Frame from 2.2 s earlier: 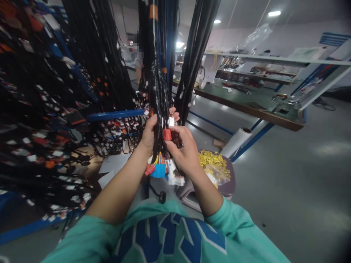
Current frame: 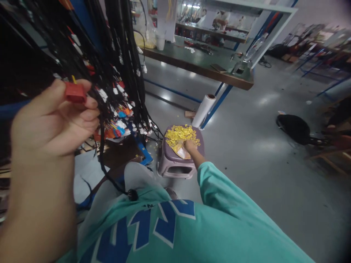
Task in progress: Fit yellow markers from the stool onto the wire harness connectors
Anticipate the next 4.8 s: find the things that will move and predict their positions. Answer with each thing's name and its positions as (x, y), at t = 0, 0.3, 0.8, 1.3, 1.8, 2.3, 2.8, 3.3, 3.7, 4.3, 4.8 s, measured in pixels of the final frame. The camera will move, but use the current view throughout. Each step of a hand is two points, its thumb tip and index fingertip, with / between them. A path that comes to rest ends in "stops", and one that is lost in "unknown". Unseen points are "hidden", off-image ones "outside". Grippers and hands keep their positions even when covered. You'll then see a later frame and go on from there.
black wire harness with coloured connectors: (101, 99) (98, 103) (89, 94) (64, 86) (70, 83) (69, 81) (62, 80) (63, 74) (85, 113) (94, 115) (99, 114)
small yellow marker: hidden hidden (170, 128) (135, 125) (117, 116) (108, 109) (96, 107) (79, 104) hidden hidden hidden
left hand: (60, 80)/(82, 86) (63, 84)/(81, 88) (109, 107)/(116, 102) (107, 111)/(115, 104) (101, 96)/(107, 102) (107, 93)/(112, 103) (115, 105)/(108, 113) (67, 69)/(75, 96) outside/(12, 96) (74, 104)/(71, 105) (87, 106)/(97, 112)
right hand: (181, 143)/(183, 143) (184, 138)/(184, 138) (170, 131)/(172, 127) (134, 126)/(141, 123) (118, 118)/(120, 117) (110, 109)/(110, 112) (106, 118)/(109, 110) (119, 111)/(114, 100) (104, 135)/(98, 121) (117, 127)/(113, 126) (110, 132)/(101, 119)

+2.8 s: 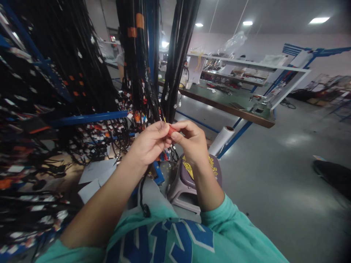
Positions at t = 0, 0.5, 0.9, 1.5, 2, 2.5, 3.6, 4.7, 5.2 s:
black wire harness with coloured connectors: (155, 111) (154, 108) (153, 128) (157, 130) (160, 130) (160, 130) (155, 131) (149, 133) (153, 131)
left hand: (172, 126)/(170, 130) (168, 109)/(169, 121) (114, 108)/(128, 115) (152, 123)/(150, 123) (153, 124)/(158, 128) (140, 121)/(154, 124) (122, 149)/(149, 139) (142, 152)/(159, 148) (148, 144)/(157, 144)
right hand: (169, 133)/(171, 129) (169, 130)/(164, 122) (160, 143)/(154, 134) (168, 140)/(162, 139) (169, 142)/(157, 133) (165, 145)/(163, 136) (164, 139)/(160, 135) (202, 150)/(203, 147) (200, 171)/(201, 171)

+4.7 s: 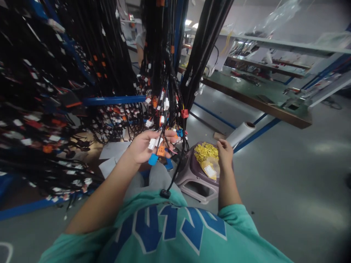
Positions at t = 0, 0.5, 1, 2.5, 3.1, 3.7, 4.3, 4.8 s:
small yellow marker: hidden hidden hidden (211, 152) (185, 142) (185, 140) (183, 142) (181, 140)
left hand: (161, 135)/(177, 133) (167, 128)/(175, 130) (162, 130)/(171, 130) (163, 135)/(175, 132) (169, 138)/(179, 134) (170, 142)/(176, 137) (173, 136)/(176, 135) (172, 135)/(175, 137)
right hand: (218, 142)/(218, 140) (211, 163)/(212, 163) (207, 164)/(210, 164) (212, 148)/(213, 151) (187, 143)/(184, 141) (188, 140)/(185, 139) (184, 143)/(183, 142) (184, 140)/(184, 141)

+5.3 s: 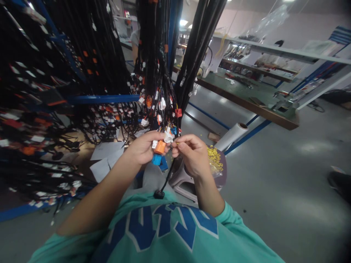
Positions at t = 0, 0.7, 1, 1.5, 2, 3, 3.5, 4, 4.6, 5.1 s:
black wire harness with coloured connectors: (166, 118) (167, 119) (166, 119) (167, 119) (168, 119) (167, 118) (167, 115) (173, 113) (166, 114) (163, 115)
left hand: (166, 137)/(168, 139) (169, 137)/(169, 137) (172, 137)/(169, 140) (173, 139)/(171, 140) (174, 142)/(172, 141) (173, 132)/(173, 135) (171, 132)/(169, 132) (172, 133)/(170, 133) (169, 133)/(170, 131) (168, 132)/(169, 132)
right hand: (178, 144)/(178, 142) (172, 143)/(168, 145) (173, 143)/(170, 144) (175, 144)/(171, 146) (171, 148)/(170, 140) (173, 144)/(170, 141) (218, 148)/(216, 148) (206, 165)/(208, 165) (206, 165)/(208, 166) unknown

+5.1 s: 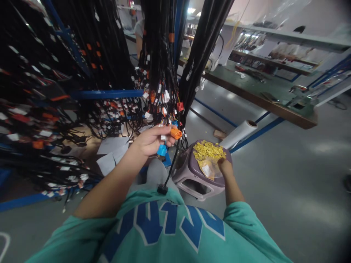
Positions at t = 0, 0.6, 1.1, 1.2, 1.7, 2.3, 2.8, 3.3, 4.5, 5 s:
black wire harness with coloured connectors: (167, 111) (170, 111) (172, 112) (173, 112) (172, 112) (173, 113) (174, 112) (173, 112) (172, 113) (182, 109)
small yellow marker: hidden (199, 140) (190, 142) (189, 142) (189, 140) (185, 139) hidden hidden hidden hidden
left hand: (173, 129)/(173, 129) (175, 131)/(176, 130) (179, 134)/(179, 134) (179, 133)/(180, 134) (179, 131)/(180, 133) (179, 131)/(182, 134) (180, 132)/(183, 137) (184, 133)/(182, 137) (180, 147)/(184, 144) (184, 142)/(186, 137)

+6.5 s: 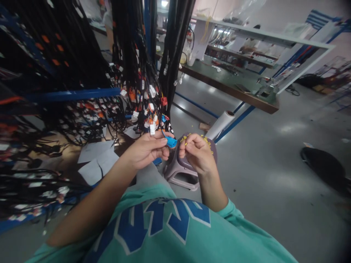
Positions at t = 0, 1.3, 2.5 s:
small yellow marker: (185, 142) (175, 143) hidden
left hand: (170, 142)/(172, 137) (169, 141)/(172, 137) (179, 146)/(175, 143)
right hand: (187, 146)/(187, 143) (175, 143)/(176, 145) (179, 146)/(177, 142)

